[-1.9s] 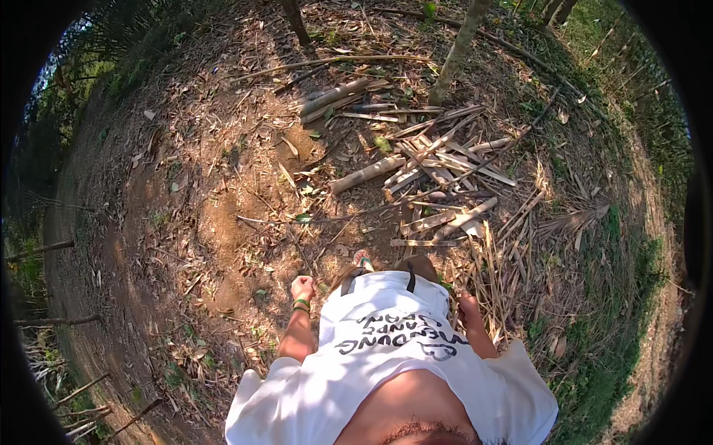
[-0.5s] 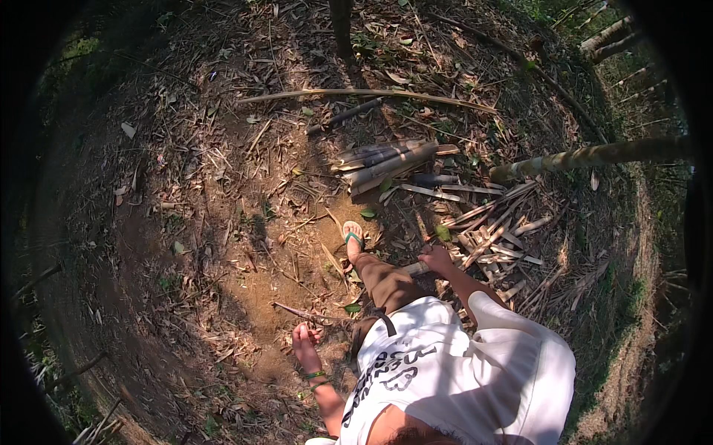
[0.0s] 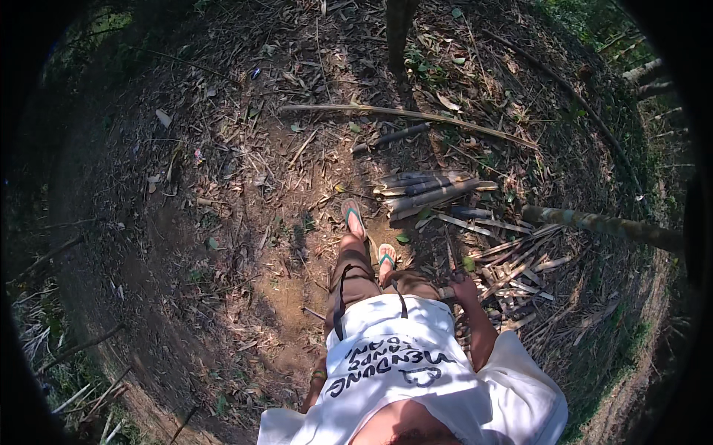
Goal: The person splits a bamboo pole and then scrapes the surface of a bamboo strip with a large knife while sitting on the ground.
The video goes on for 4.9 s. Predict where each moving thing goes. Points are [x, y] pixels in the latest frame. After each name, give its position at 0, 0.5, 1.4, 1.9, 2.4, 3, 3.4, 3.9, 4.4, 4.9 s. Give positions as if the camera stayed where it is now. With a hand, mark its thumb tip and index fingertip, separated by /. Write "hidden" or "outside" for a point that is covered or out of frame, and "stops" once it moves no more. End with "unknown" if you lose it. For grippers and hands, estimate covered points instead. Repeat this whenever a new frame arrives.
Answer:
large knife with wooden handle: [451, 255] hidden hidden hidden [512, 137] [523, 75] [534, 87] [529, 100] [545, 84] [582, 74]
long thin bamboo strip: hidden hidden hidden [538, 103] [538, 103] [538, 103] [538, 103] [538, 103] [556, 87] [592, 75]
left hand: [328, 344]/[327, 347] [270, 187]/[272, 190] [279, 198]/[277, 198] [404, 83]/[398, 88] [410, 51]/[402, 56] [499, 42]/[494, 43] [469, 32]/[466, 36] [465, 38]/[463, 40] [513, 35]/[510, 37] [565, 29]/[560, 30]
right hand: [448, 284]/[455, 281] [447, 278]/[447, 286] [434, 234]/[433, 241] [434, 207]/[433, 213] [498, 132]/[499, 138] [514, 71]/[514, 76] [519, 77]/[520, 83] [516, 90]/[516, 94] [539, 72]/[537, 74] [575, 58]/[575, 61]

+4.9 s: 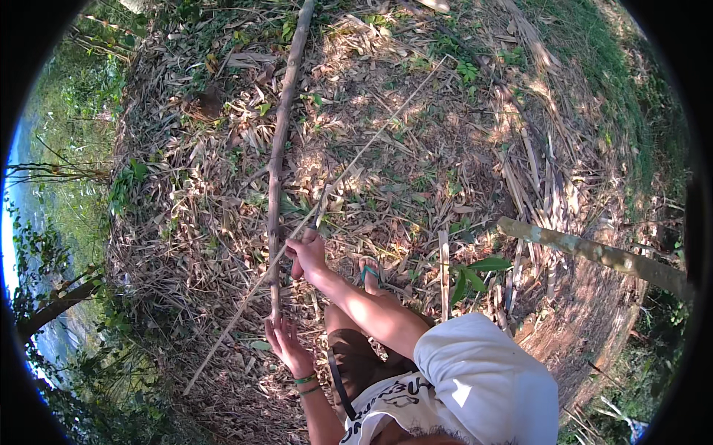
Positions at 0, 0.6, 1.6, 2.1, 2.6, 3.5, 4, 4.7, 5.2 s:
large knife with wooden handle: [321, 211] [302, 149] [335, 372] [304, 374] [333, 371] [380, 344] [339, 380] [393, 345] [404, 334]
long wide split bamboo piece: [444, 278] [444, 278] [444, 278] [444, 278] [444, 278] [444, 278] [439, 306] [435, 341] [402, 332]
long thin bamboo strip: [323, 198] [198, 197] hidden hidden hidden hidden hidden hidden hidden
left hand: [274, 332]/[268, 319] [144, 217]/[168, 205] [114, 170]/[124, 175] [221, 174]/[221, 171] [354, 230]/[358, 220] [415, 273]/[427, 267] [430, 244]/[436, 241] [443, 288]/[447, 288] [381, 264]/[385, 264]
right hand: [289, 240]/[301, 239] [273, 201]/[283, 205] [315, 372]/[315, 373] [278, 375]/[278, 376] [317, 362]/[310, 364] [362, 332]/[355, 331] [324, 361]/[322, 360] [376, 321]/[373, 322] [408, 309]/[406, 311]

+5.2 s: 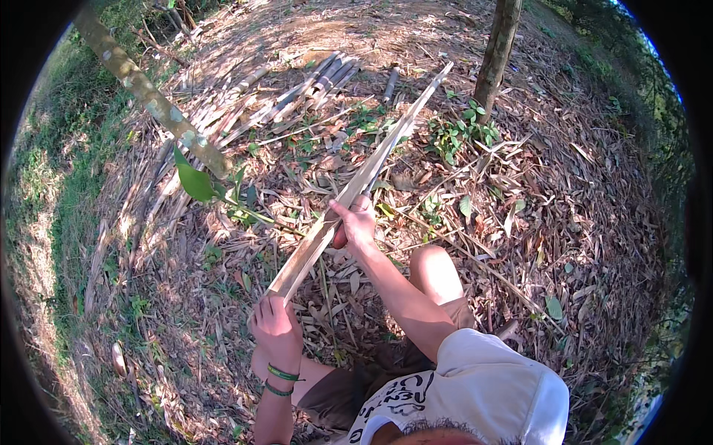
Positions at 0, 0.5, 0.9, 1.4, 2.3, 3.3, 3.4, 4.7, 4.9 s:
large knife with wooden handle: [375, 174] [312, 152] [170, 228] [180, 238] [181, 115] hidden hidden hidden hidden
long wide split bamboo piece: [359, 184] [282, 208] [161, 315] [155, 339] [93, 172] hidden hidden hidden hidden
left hand: [288, 305]/[280, 303] [254, 363]/[246, 366] [218, 427]/[212, 438] outside unknown
right hand: [332, 203]/[342, 201] [282, 237]/[289, 218] [183, 315]/[190, 292] [183, 299]/[190, 285] [210, 196]/[218, 197] unknown

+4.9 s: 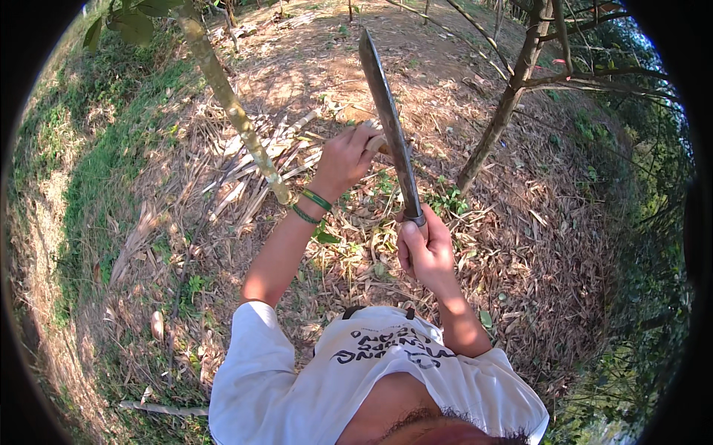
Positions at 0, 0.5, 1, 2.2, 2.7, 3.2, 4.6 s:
large knife with wooden handle: [396, 140] [390, 136] [386, 142] [394, 131] [401, 134] [410, 133] [358, 105]
long wide split bamboo piece: [382, 144] [379, 145] [374, 146] [372, 126] [378, 121] [387, 121] [372, 104]
left hand: [376, 147]/[375, 133] [380, 148]/[379, 135] [375, 153]/[371, 135] [471, 70]/[492, 35] [481, 83]/[498, 58] [512, 95]/[532, 67] [344, 91]/[337, 85]
right hand: [401, 222]/[401, 229] [401, 219]/[402, 223] [398, 215]/[400, 220] [394, 185]/[396, 193] [394, 177]/[399, 180] [398, 176]/[403, 186] [361, 168]/[376, 166]

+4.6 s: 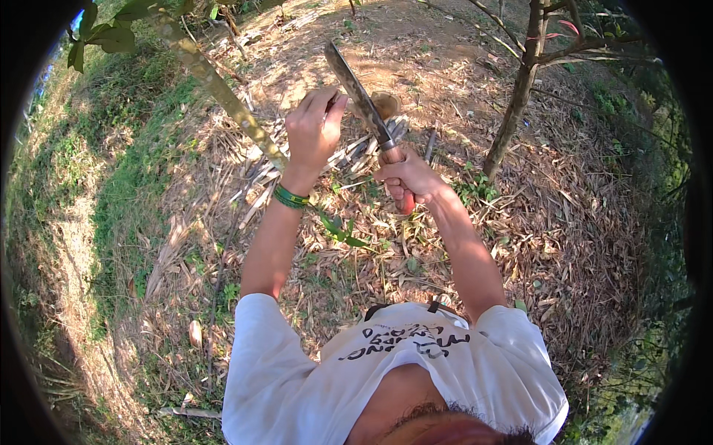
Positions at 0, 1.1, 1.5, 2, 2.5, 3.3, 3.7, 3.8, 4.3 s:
large knife with wooden handle: [365, 108] [375, 106] [393, 104] [436, 114] [434, 96] [450, 88] [426, 78] [431, 68] [432, 133]
long wide split bamboo piece: [379, 107] [382, 90] [402, 82] [467, 73] [458, 90] [458, 50] [408, 68] [394, 72] [424, 96]
left hand: [346, 98]/[338, 92] [370, 81]/[364, 73] [367, 67]/[358, 61] outside outside [468, 51]/[458, 43] [447, 41]/[417, 22] [456, 25]/[413, 6] [458, 138]/[412, 71]
right hand: [377, 174]/[393, 171] [386, 147]/[396, 150] [394, 143]/[407, 143] [429, 135]/[439, 143] [450, 145]/[463, 167] [456, 106]/[472, 130] [444, 101]/[472, 124] [457, 94]/[489, 123] [450, 166]/[477, 186]

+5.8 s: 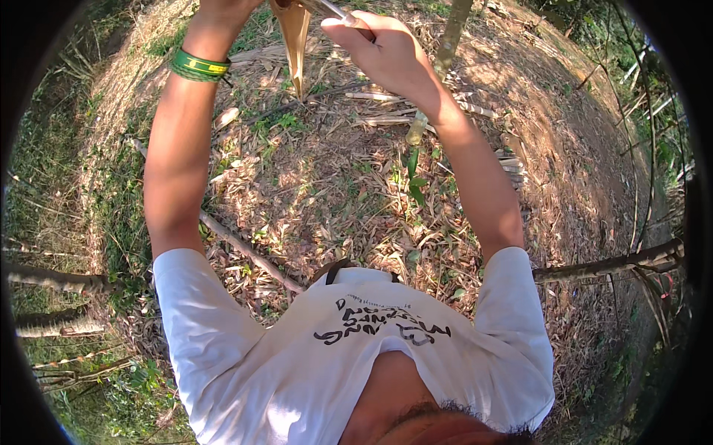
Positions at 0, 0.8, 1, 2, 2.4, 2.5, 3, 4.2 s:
large knife with wooden handle: [323, 6] [359, 58] [346, 58] [294, 27] [297, 20] [302, 20] [289, 43] [244, 60]
long wide split bamboo piece: [293, 22] [378, 47] [364, 44] [314, 6] [322, 8] [334, 6] [331, 11] [229, 25]
right hand: [350, 35]/[373, 55] [371, 88]/[386, 110] [355, 87]/[366, 107] [310, 51]/[326, 71] [314, 46]/[329, 69] [320, 45]/[336, 67] [299, 64]/[313, 82] [251, 88]/[258, 86]

